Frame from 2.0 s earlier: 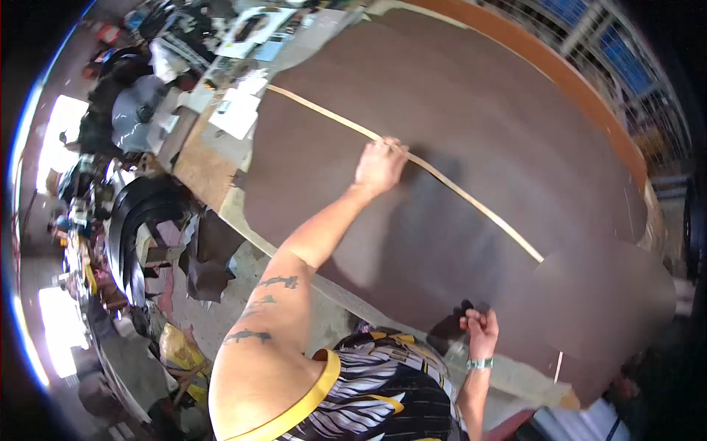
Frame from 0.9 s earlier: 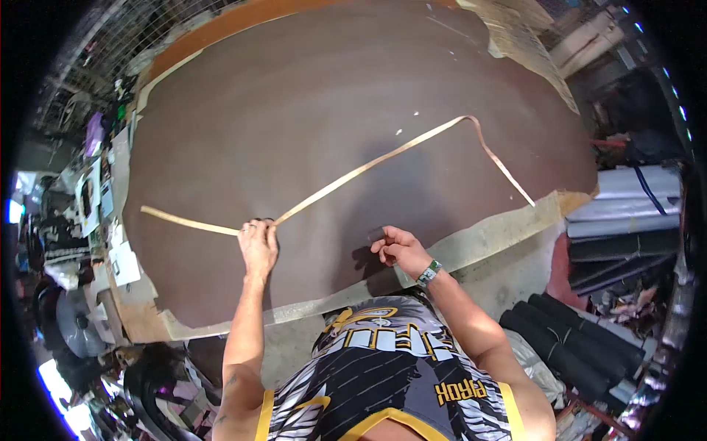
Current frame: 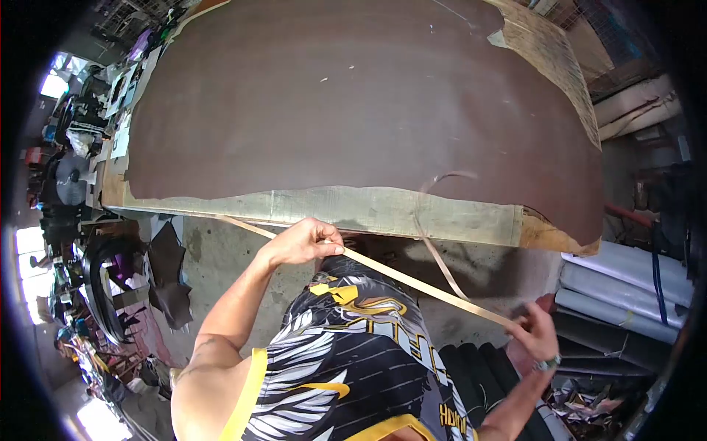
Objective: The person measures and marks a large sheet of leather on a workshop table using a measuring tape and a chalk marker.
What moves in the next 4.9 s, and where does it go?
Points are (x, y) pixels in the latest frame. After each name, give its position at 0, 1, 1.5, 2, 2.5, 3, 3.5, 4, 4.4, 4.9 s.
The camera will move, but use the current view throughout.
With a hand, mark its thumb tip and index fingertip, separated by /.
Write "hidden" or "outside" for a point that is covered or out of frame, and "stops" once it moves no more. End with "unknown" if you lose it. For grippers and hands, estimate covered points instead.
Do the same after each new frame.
yellow measuring tape: (442, 295) (493, 136) (493, 120) (510, 124) (582, 170) (576, 177) (582, 175) (577, 183) (574, 182) (572, 178)
small dark chalk marker: (521, 312) (605, 180) (600, 169) (593, 161) (631, 193) (612, 197) (609, 199) (596, 197) (591, 197) (591, 198)
left hand: (342, 252)/(338, 250) (374, 88)/(357, 72) (397, 89)/(375, 77) (401, 85)/(374, 76) (372, 87)/(352, 79) (448, 97)/(435, 97) (551, 161)/(545, 142) (550, 152)/(536, 138) stops
right hand: (509, 326)/(519, 318) (600, 188)/(604, 185) (595, 174)/(599, 172) (591, 168)/(591, 160) (627, 198)/(629, 194) (609, 200)/(611, 197) (606, 202)/(608, 199) (595, 200)/(595, 198) (592, 201)/(590, 195) (592, 203)/(588, 196)

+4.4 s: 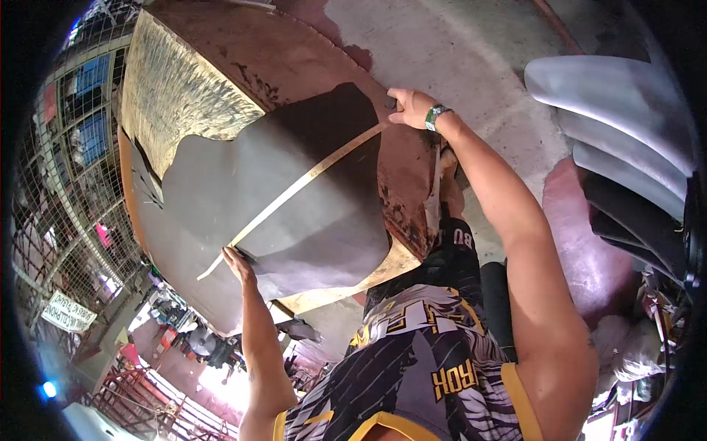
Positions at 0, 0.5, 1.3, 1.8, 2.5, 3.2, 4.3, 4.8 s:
yellow measuring tape: (300, 183) (301, 169) (331, 189) (333, 190) (328, 194) (320, 196) (234, 268) (227, 275)
small dark chalk marker: (392, 103) (387, 112) (417, 110) (420, 109) (415, 108) (443, 90) (246, 269) (249, 268)
left hand: (225, 247)/(223, 246) (230, 244)/(226, 246) (245, 251)/(235, 253) (249, 255)/(239, 256) (249, 253)/(239, 255) (250, 252)/(238, 257) (255, 269)/(234, 267) (242, 283)/(234, 271)
right hand: (392, 117)/(391, 97) (388, 129)/(388, 107) (420, 125)/(417, 102) (423, 124)/(419, 100) (418, 122)/(416, 104) (435, 104)/(443, 90) (250, 274)/(242, 265) (259, 273)/(247, 267)

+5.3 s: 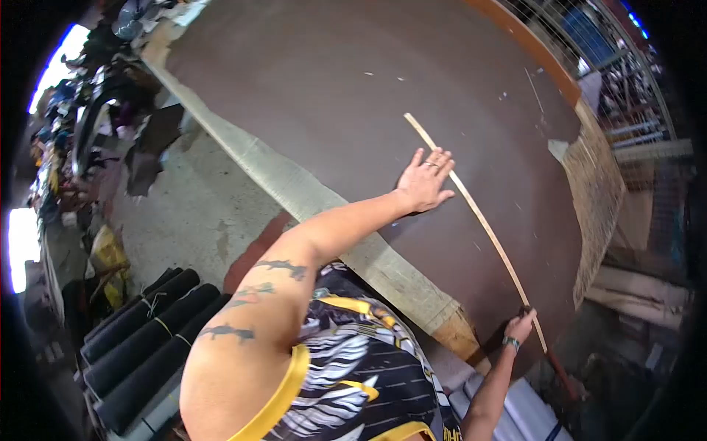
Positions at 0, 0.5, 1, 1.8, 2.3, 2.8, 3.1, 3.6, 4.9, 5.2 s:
yellow measuring tape: (489, 232) (496, 243) (492, 238) (460, 203) (468, 196) (463, 184) (465, 180) (463, 176) (483, 203) (487, 192)
small dark chalk marker: (526, 311) (528, 302) (525, 313) (454, 275) (429, 148) (419, 97) (425, 94) (446, 116) (414, 138) (419, 112)
left hand: (453, 192)/(452, 160) (427, 172)/(431, 145) (423, 167)/(424, 137) (407, 163)/(410, 130) (406, 164)/(414, 132) (399, 166)/(412, 143) (403, 164)/(412, 142) (400, 139)/(410, 134) (416, 124)/(443, 121) (427, 114)/(447, 104)
right hand: (521, 319)/(531, 308) (523, 311)/(536, 303) (533, 312)/(536, 311) (447, 271)/(456, 269) (407, 148)/(422, 149) (409, 104)/(418, 102) (418, 100)/(425, 95) (430, 116)/(440, 117) (401, 134)/(411, 140) (408, 113)/(419, 113)

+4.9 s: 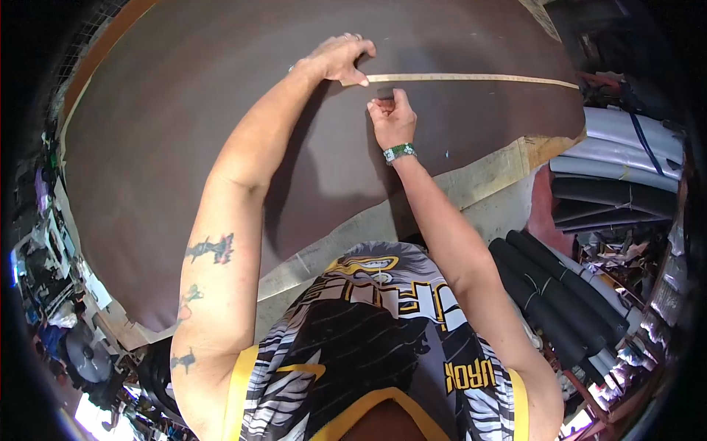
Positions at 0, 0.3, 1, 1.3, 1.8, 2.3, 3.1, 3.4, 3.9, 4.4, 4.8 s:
yellow measuring tape: (486, 77) (473, 63) (500, 73) (489, 116) (470, 138) (459, 167) (168, 264) (196, 202) (178, 218) (165, 228) (201, 221)
small dark chalk marker: (386, 94) (351, 71) (477, 157) (480, 166) (386, 150) (337, 219) (278, 163) (301, 100) (362, 78) (375, 82) (376, 97)
left hand: (362, 81)/(371, 52) (350, 63)/(348, 36) (347, 92)/(344, 90) (348, 181)/(343, 179) (344, 186)/(338, 184) (324, 243)/(323, 246) (119, 307)/(123, 308) (117, 295)/(119, 300) (120, 302)/(122, 304) (107, 290)/(110, 293) (122, 298)/(125, 299)
right hand: (373, 104)/(385, 98) (346, 83)/(353, 72) (470, 160)/(476, 157) (477, 176)/(474, 168) (390, 167)/(387, 148) (346, 234)/(346, 217) (287, 176)/(285, 166) (301, 123)/(313, 106) (351, 93)/(361, 70) (371, 96)/(374, 85) (370, 111)/(384, 87)

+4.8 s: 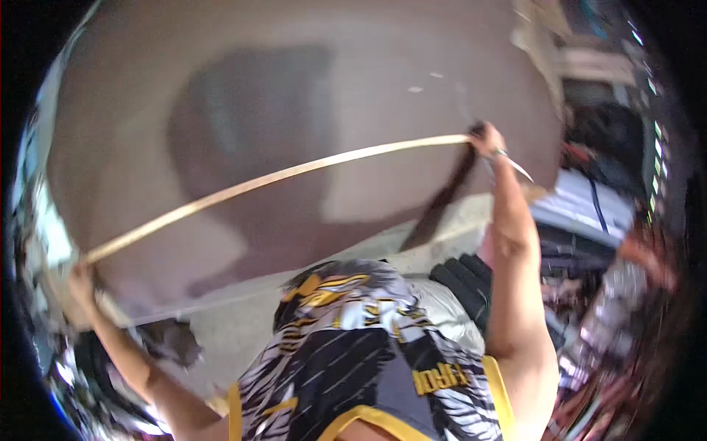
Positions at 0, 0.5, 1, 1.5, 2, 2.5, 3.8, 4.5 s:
yellow measuring tape: (298, 170) (333, 167) (349, 186) (340, 201) (274, 215) (336, 160) (323, 153) (294, 135)
small dark chalk marker: (477, 129) (484, 135) (491, 155) (495, 168) (501, 165) (498, 129) (496, 136) (489, 124)
left hand: (88, 256)/(91, 257) (85, 259)/(86, 266) (87, 259)/(88, 269) (88, 254)/(88, 262) (93, 273)/(94, 274) (81, 255)/(79, 262) (78, 233)/(77, 245) (73, 215)/(69, 228)
right hand: (471, 137)/(483, 124) (476, 145)/(485, 132) (485, 166)/(497, 151) (488, 180)/(499, 166) (502, 154)/(498, 153) (489, 138)/(504, 134) (486, 142)/(497, 139) (481, 125)/(494, 122)

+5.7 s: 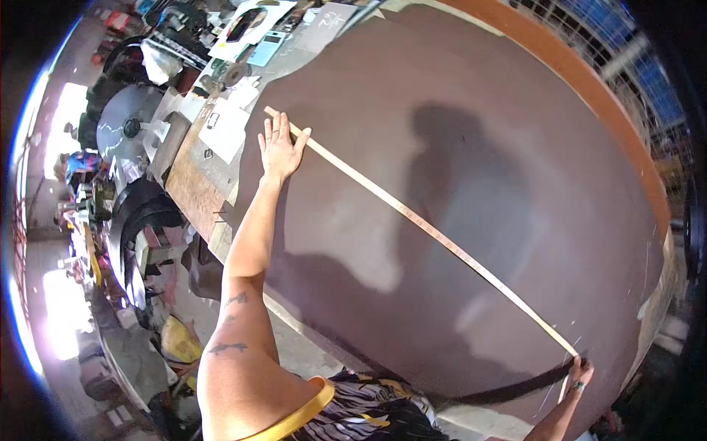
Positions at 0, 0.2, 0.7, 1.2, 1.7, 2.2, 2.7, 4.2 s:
yellow measuring tape: (435, 233) (450, 213) (509, 223) (537, 252) (512, 222) (488, 195) (555, 239) outside
small dark chalk marker: (583, 361) (587, 355) (596, 337) (600, 330) (602, 335) (603, 340) (607, 333) outside
left hand: (309, 132)/(281, 114) (319, 111)/(290, 96) (327, 93)/(312, 77) (325, 82)/(298, 69) (333, 87)/(305, 73) (350, 83)/(316, 70) (361, 73)/(357, 58) outside
right hand: (580, 357)/(583, 356) (580, 349)/(585, 348) (589, 330)/(594, 330) (594, 328)/(603, 331) (596, 329)/(600, 332) (597, 334)/(602, 337) (603, 334)/(603, 341) outside

